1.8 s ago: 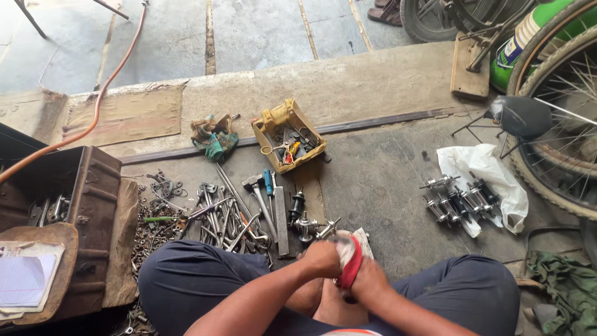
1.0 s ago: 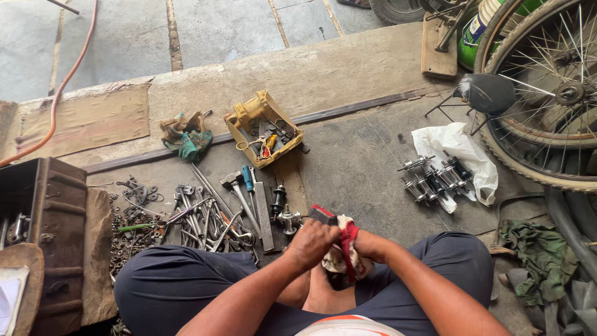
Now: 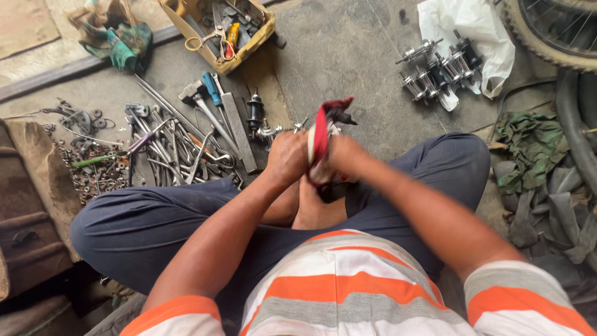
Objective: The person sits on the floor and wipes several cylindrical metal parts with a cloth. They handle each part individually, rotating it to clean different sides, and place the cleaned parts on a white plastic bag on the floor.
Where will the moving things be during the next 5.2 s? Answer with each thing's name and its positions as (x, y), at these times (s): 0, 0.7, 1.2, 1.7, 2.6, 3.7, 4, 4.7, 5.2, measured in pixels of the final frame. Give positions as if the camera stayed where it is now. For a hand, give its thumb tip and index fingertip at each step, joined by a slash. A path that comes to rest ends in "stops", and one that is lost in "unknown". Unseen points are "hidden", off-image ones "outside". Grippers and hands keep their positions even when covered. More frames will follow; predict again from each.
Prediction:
white and red cloth rag: (325, 142) (332, 147) (328, 154) (332, 149) (338, 149) (335, 141) (336, 157) (358, 115) (339, 143)
silver bicycle hub: hidden (323, 152) hidden hidden (328, 146) (307, 136) (320, 145) (304, 122) (307, 141)
left hand: (306, 157)/(305, 145) (313, 146)/(314, 137) (312, 159)/(313, 148) (318, 169)/(320, 154) (314, 134)/(324, 114) (299, 139)/(306, 131) (309, 132)/(315, 130) (296, 124)/(298, 117) (307, 151)/(315, 131)
right hand: (321, 171)/(329, 168) (321, 162)/(315, 158) (322, 168)/(329, 160) (328, 164)/(330, 151) (335, 142)/(328, 133) (314, 162)/(320, 140) (330, 133)/(318, 144) (336, 147)/(331, 131) (337, 155)/(332, 137)

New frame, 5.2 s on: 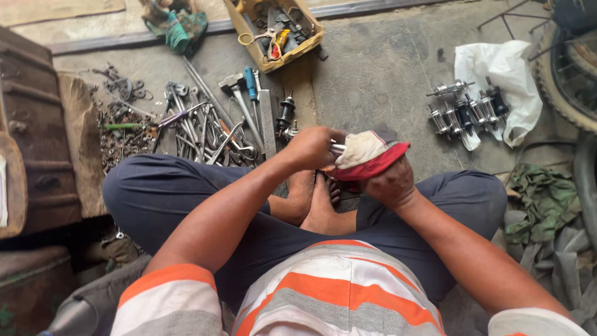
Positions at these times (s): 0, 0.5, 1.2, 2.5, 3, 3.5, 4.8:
white and red cloth rag: (367, 156) (352, 186) (358, 173) (355, 173) (370, 170) (357, 173) (382, 142)
silver bicycle hub: (336, 147) (344, 166) (338, 158) (342, 154) (344, 163) (338, 158) (327, 118)
left hand: (334, 157)/(346, 140) (338, 157)/(345, 155) (334, 160)/(351, 152) (334, 147)/(340, 146) (342, 166)/(352, 157) (340, 152)/(348, 144) (323, 131)/(328, 119)
right hand: (362, 167)/(362, 148) (354, 170)/(349, 171) (354, 184)/(363, 165) (361, 161)/(357, 154) (357, 188)/(365, 167) (361, 167)/(360, 156) (412, 140)/(415, 121)

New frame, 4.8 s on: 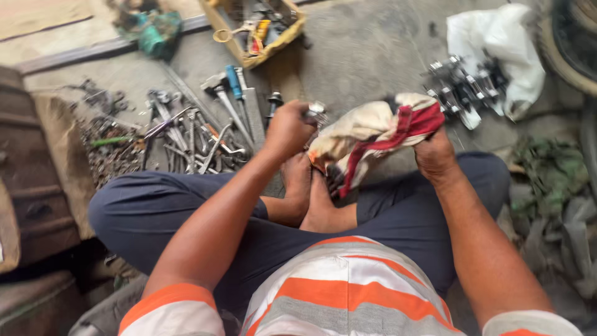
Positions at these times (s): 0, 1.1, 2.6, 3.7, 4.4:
white and red cloth rag: (373, 133) (397, 122) (364, 150) stops
silver bicycle hub: (313, 114) (344, 131) (464, 104) (475, 87) (475, 87)
silver bicycle hub: hidden hidden (311, 141) (311, 108) (328, 144)
silver bicycle hub: (428, 106) (428, 106) (428, 106) (428, 106) (406, 118)
silver bicycle hub: (443, 103) (443, 103) (443, 103) (443, 103) (419, 109)
black bicycle hub: (450, 100) (450, 100) (450, 100) (450, 100) (433, 102)
left hand: (312, 126)/(316, 113) (334, 146)/(332, 136) (279, 118)/(276, 109) (310, 124)/(307, 121) (331, 155)/(328, 151)
right hand: (403, 127)/(405, 108) (375, 138)/(380, 121) (471, 114)/(477, 107) (386, 135)/(385, 133) (405, 127)/(429, 103)

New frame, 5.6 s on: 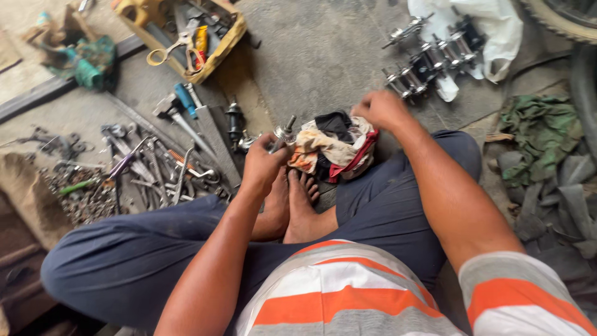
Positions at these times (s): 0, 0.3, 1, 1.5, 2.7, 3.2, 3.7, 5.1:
white and red cloth rag: (334, 145) (331, 145) (301, 143) (288, 129) (353, 137) (319, 166) (332, 184) (328, 193)
silver bicycle hub: (279, 141) (276, 138) (257, 129) (193, 132) (273, 139) (278, 155) (297, 164) (298, 173)
left hand: (289, 149)/(284, 147) (297, 143)/(291, 140) (284, 125)/(287, 123) (236, 131)/(245, 116) (278, 155)/(267, 149) (287, 170)/(283, 153) (287, 157)/(299, 126) (306, 187)/(315, 162)
right hand: (353, 115)/(365, 109) (345, 112)/(347, 106) (311, 96)/(316, 69) (362, 72)/(351, 78) (324, 135)/(324, 117) (299, 191)/(297, 163) (302, 203)/(295, 172) (305, 219)/(310, 180)

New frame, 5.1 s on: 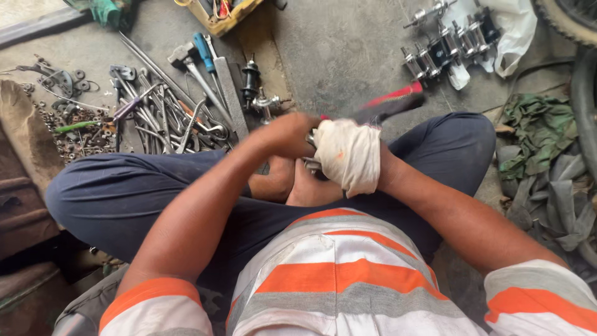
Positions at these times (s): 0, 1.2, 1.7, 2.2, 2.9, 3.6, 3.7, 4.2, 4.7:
white and red cloth rag: (349, 154) (348, 151) (336, 150) (340, 146) (346, 144) (349, 146) (344, 155) (345, 135) (338, 148)
silver bicycle hub: (312, 139) (308, 148) (312, 132) (323, 132) (318, 134) (320, 145) (312, 147) (307, 125) (303, 138)
left hand: (317, 155)/(330, 131) (323, 161)/(327, 138) (313, 145)/(321, 116) (314, 133)/(321, 117) (316, 141)/(319, 119) (320, 157)/(325, 129) (313, 171)/(324, 139) (296, 125)/(304, 111) (297, 142)/(309, 132)
right hand: (316, 183)/(327, 144) (319, 176)/(317, 150) (317, 154)/(313, 136) (315, 145)/(310, 127) (312, 157)/(322, 129) (322, 154)/(319, 136) (323, 163)/(319, 146) (319, 139)/(318, 124) (315, 152)/(316, 140)

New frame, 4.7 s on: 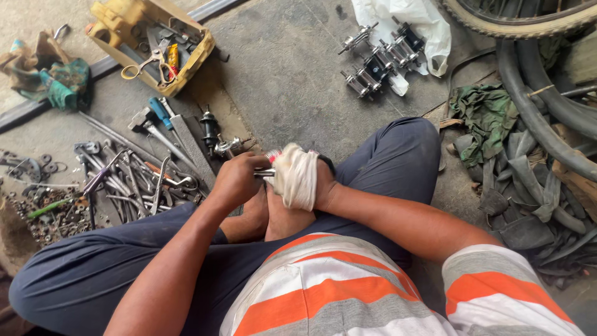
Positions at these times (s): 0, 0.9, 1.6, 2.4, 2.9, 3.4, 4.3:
white and red cloth rag: (297, 175) (302, 170) (292, 160) (307, 147) (291, 138) (298, 153) (295, 162)
silver bicycle hub: (264, 173) (278, 165) (264, 158) (262, 142) (264, 148) (273, 146) (273, 162)
left hand: (259, 178)/(269, 166) (268, 163)/(276, 162) (260, 165)/(268, 150) (255, 146)/(259, 140) (278, 165)/(279, 155) (277, 157)/(278, 145) (267, 170)/(276, 155)
right hand: (276, 184)/(275, 172) (284, 187)/(289, 173) (277, 174)/(266, 153) (289, 175)/(280, 162) (272, 179)/(262, 146) (274, 172)/(270, 141) (270, 174)/(264, 151)

